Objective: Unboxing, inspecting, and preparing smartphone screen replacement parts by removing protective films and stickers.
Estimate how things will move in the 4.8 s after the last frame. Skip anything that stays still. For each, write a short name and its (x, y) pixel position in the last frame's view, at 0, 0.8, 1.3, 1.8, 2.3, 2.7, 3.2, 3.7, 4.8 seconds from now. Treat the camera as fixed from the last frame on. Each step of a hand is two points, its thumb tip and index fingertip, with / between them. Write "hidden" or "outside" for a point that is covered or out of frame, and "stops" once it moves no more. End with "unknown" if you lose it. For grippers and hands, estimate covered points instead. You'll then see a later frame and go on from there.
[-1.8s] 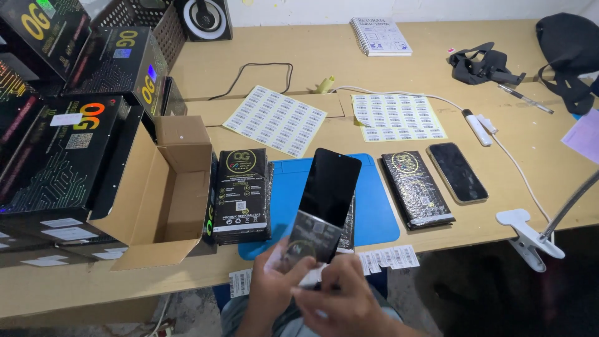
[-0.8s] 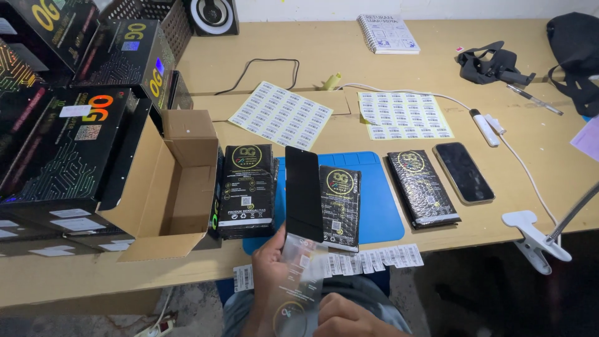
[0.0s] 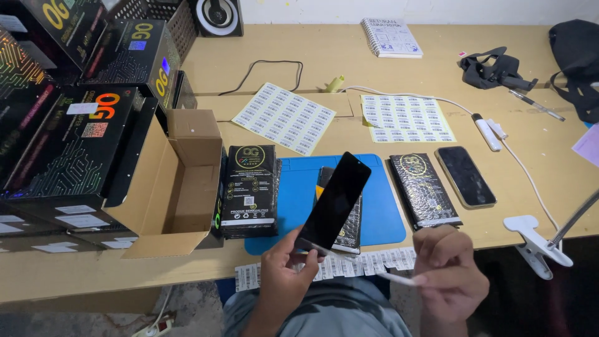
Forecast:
phone replacement screen with printed film: (333, 206) (346, 217) (349, 216) (335, 213) (355, 222) (354, 223) (355, 223) (320, 208) (304, 207)
left hand: (315, 251)/(308, 223) (321, 263)/(320, 233) (323, 263)/(320, 233) (333, 268)/(312, 238) (348, 276)/(329, 246) (348, 273)/(329, 247) (349, 274)/(329, 248) (331, 263)/(305, 238) (324, 261)/(295, 240)
right hand: (416, 280)/(417, 278) (339, 285)/(325, 249) (386, 238)/(379, 218) (342, 275)/(330, 248) (368, 233)/(360, 212) (368, 215)/(357, 206) (382, 212)/(351, 204) (347, 245)/(330, 222) (329, 253)/(321, 229)

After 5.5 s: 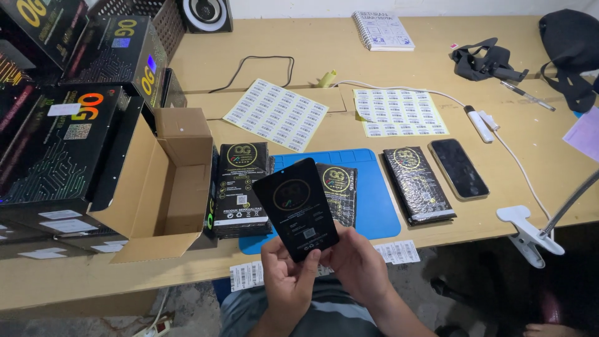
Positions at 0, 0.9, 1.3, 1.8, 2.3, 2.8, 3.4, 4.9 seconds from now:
phone replacement screen with printed film: (297, 210) (310, 212) (319, 212) (333, 203) (287, 210) (290, 212) (290, 213) (327, 233)
left hand: (315, 255)/(293, 238) (322, 258)/(303, 238) (325, 261)/(306, 243) (327, 262)/(304, 222) (292, 247)/(285, 216) (289, 251)/(278, 214) (299, 279)/(283, 213) (321, 282)/(322, 233)
right hand: (345, 230)/(316, 234) (340, 236)/(322, 220) (354, 225)/(331, 224) (335, 244)/(325, 228) (315, 279)/(315, 236) (323, 270)/(322, 232) (372, 285)/(358, 275) (342, 230)/(361, 237)

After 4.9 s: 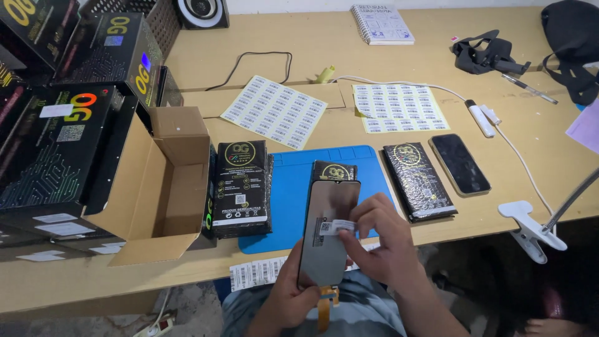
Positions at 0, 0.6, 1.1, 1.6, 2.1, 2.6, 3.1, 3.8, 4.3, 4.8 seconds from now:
phone replacement screen with printed film: (328, 233) (328, 235) (328, 233) (340, 245) (317, 239) (322, 217) (404, 225) (442, 222) stops
black OG bubble sleeve: (333, 175) (333, 175) (333, 175) (333, 175) (333, 175) (333, 175) (333, 175) (328, 205) (333, 228) (336, 251)
small white barcode sticker: (343, 226) (334, 217) (338, 217) (346, 227) (321, 219) hidden hidden hidden hidden hidden
left hand: (322, 282)/(323, 233) (320, 282)/(319, 231) (325, 279)/(328, 236) (334, 289)/(331, 237) (315, 289)/(312, 234) (308, 267)/(323, 225) (389, 269)/(392, 221) (322, 247)/(337, 235) (343, 253)/(334, 207) (344, 274)/(341, 221)
right hand: (343, 231)/(363, 238) (328, 223)/(349, 231) (330, 220)/(356, 226) (342, 219)/(379, 164) (376, 274)/(374, 250) (412, 301)/(360, 267) (396, 251)/(395, 245) (437, 244)/(439, 227) (442, 244)/(444, 224) (445, 240)/(441, 223)

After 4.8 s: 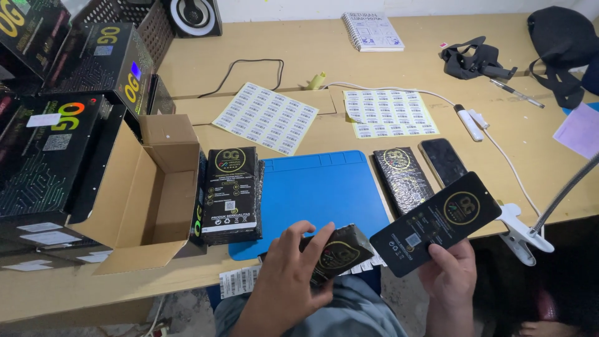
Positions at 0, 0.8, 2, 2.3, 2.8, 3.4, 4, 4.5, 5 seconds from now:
phone replacement screen with printed film: (435, 224) (370, 239) hidden hidden hidden hidden hidden hidden hidden
black OG bubble sleeve: (323, 256) (336, 260) (409, 179) (405, 182) (407, 184) stops
black OG bubble sleeve: (230, 191) (230, 191) (230, 191) (230, 191) (230, 195) (237, 228) (293, 265) (295, 272) (300, 280)
left hand: (335, 280)/(332, 226) (354, 285)/(331, 220) (260, 259)/(254, 234) (261, 257)/(252, 226) (258, 253)/(250, 226) (233, 267)/(236, 266) (257, 293)/(255, 290) (288, 300)/(272, 262) (289, 307)/(280, 268)
right hand: (435, 243)/(432, 227) (381, 249)/(363, 223) (414, 193)/(424, 177) (395, 214)/(422, 184) (397, 217)/(423, 188) (410, 238)/(407, 234) (371, 262)/(371, 263) (352, 271)/(339, 264) (391, 267)/(380, 262)

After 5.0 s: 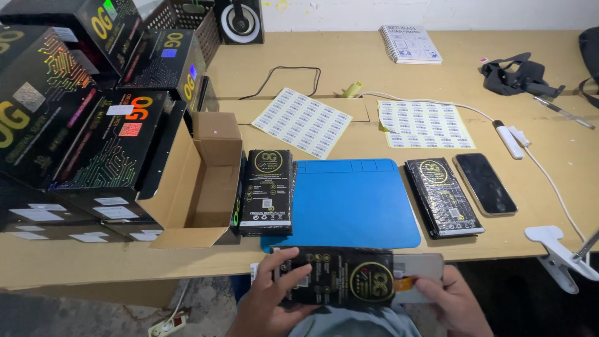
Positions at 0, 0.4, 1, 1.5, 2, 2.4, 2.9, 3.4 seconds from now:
black OG bubble sleeve: (332, 277) (328, 242) (338, 195) (346, 205) stops
phone replacement screen with orange flex cable: (407, 278) (465, 240) (463, 237) (444, 264) (374, 237) (312, 203) (322, 208) (327, 209)
left hand: (315, 305)/(310, 266) (295, 269)/(300, 249) (359, 278)/(353, 226) (350, 270)/(364, 235) (347, 284)/(360, 225) (316, 269)/(316, 206) (326, 275)/(324, 202) (330, 273)/(320, 200)
right hand: (418, 279)/(407, 274) (498, 254)/(491, 239) (494, 251)/(489, 240) (484, 268)/(475, 253) (448, 223)/(412, 206) (375, 324)/(353, 298) (360, 316)/(337, 274) (360, 311)/(340, 273)

